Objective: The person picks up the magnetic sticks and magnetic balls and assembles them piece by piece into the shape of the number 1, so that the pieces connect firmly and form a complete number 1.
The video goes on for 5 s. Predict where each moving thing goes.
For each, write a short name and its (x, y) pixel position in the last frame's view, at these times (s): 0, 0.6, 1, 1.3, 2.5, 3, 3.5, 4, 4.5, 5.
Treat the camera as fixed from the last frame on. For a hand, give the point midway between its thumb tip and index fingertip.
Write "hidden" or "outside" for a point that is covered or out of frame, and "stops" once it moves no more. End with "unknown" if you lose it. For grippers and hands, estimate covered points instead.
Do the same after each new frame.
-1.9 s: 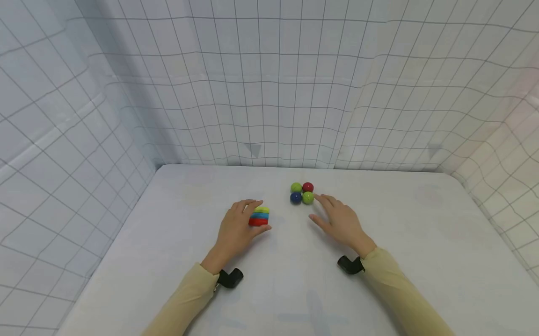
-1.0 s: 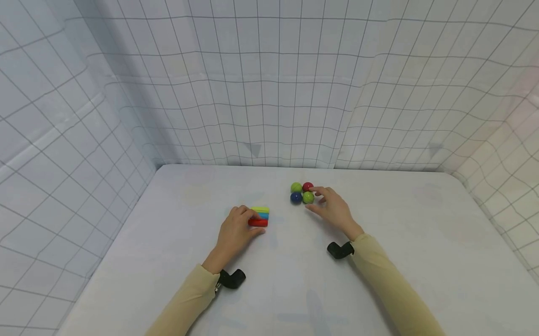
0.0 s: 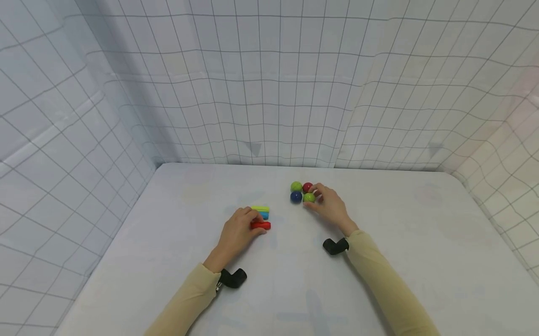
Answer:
red magnetic stick: (262, 225) (264, 226) (269, 227) (275, 225) (297, 217) (301, 215) stops
left hand: (255, 227) (259, 228) (264, 227) (270, 225) (291, 218) (295, 215) stops

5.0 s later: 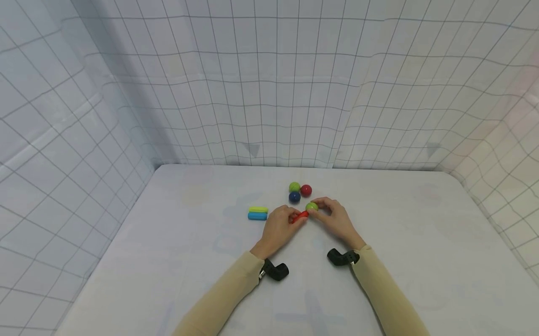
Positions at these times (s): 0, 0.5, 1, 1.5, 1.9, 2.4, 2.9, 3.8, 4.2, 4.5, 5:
dark blue magnetic ball: (295, 197) (295, 197) (295, 197) (294, 197) (294, 197) (293, 197) (291, 202) (291, 213) (291, 217) stops
left hand: (294, 217) (292, 211) (287, 199) (288, 196) (288, 196) (286, 197) (283, 202) (284, 211) (286, 216) (287, 218) (289, 219)

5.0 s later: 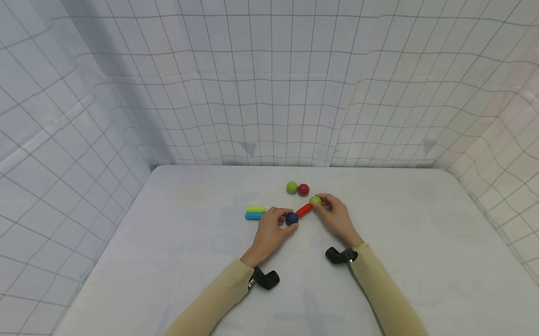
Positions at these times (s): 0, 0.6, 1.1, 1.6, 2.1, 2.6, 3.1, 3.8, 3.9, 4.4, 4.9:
red magnetic stick: (304, 210) (305, 210) (308, 210) (308, 209) (309, 210) (312, 210) (312, 209) (314, 202) stops
green magnetic ball: (315, 201) (315, 200) (316, 200) (316, 200) (316, 199) (317, 198) (316, 198) (317, 191) stops
dark blue magnetic ball: (291, 218) (294, 218) (297, 220) (298, 220) (301, 221) (304, 221) (305, 220) (311, 215) stops
left hand: (287, 218) (289, 219) (290, 221) (292, 222) (295, 223) (298, 222) (299, 223) (293, 222) (289, 222) (265, 215) (253, 218)
right hand: (306, 200) (306, 199) (308, 198) (313, 208) (299, 221) (299, 223) (299, 222) (304, 216) stops

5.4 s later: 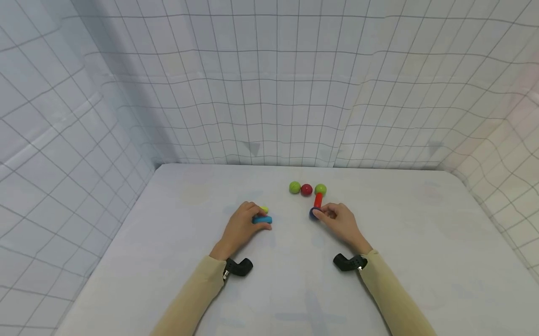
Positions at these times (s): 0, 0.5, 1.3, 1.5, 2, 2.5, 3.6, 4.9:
light blue magnetic stick: (263, 220) (276, 226) (288, 225) (289, 228) (300, 233) (306, 231) (311, 228) (312, 227)
left hand: (260, 222) (273, 229) (282, 226) (284, 225) (296, 228) (301, 226) (306, 222) (306, 222)

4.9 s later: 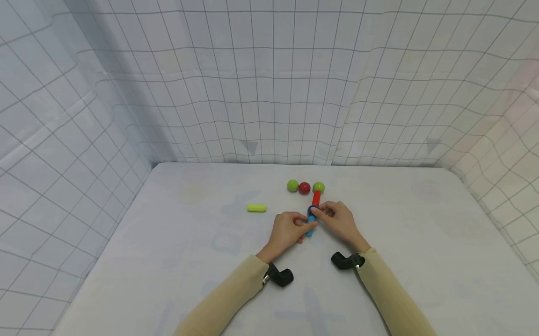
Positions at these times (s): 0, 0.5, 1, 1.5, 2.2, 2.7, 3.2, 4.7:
green magnetic ball: (292, 186) (292, 186) (292, 186) (292, 186) (293, 186) (294, 186) (290, 188) (291, 205)
left hand: (304, 221) (298, 216) (288, 202) (282, 184) (287, 181) (286, 184) (282, 185) (286, 204)

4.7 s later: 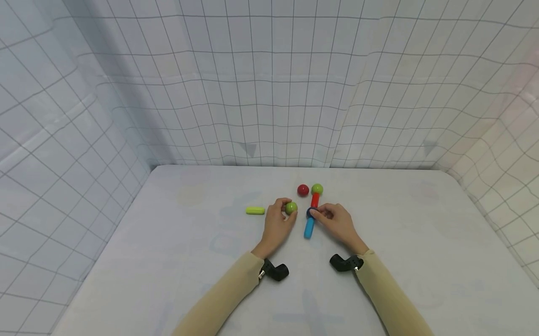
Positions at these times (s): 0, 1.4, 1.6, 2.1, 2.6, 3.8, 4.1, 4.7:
green magnetic ball: (291, 207) (293, 223) (294, 226) (296, 230) (299, 234) (302, 238) stops
left hand: (285, 206) (287, 222) (287, 225) (289, 230) (292, 234) (295, 238) stops

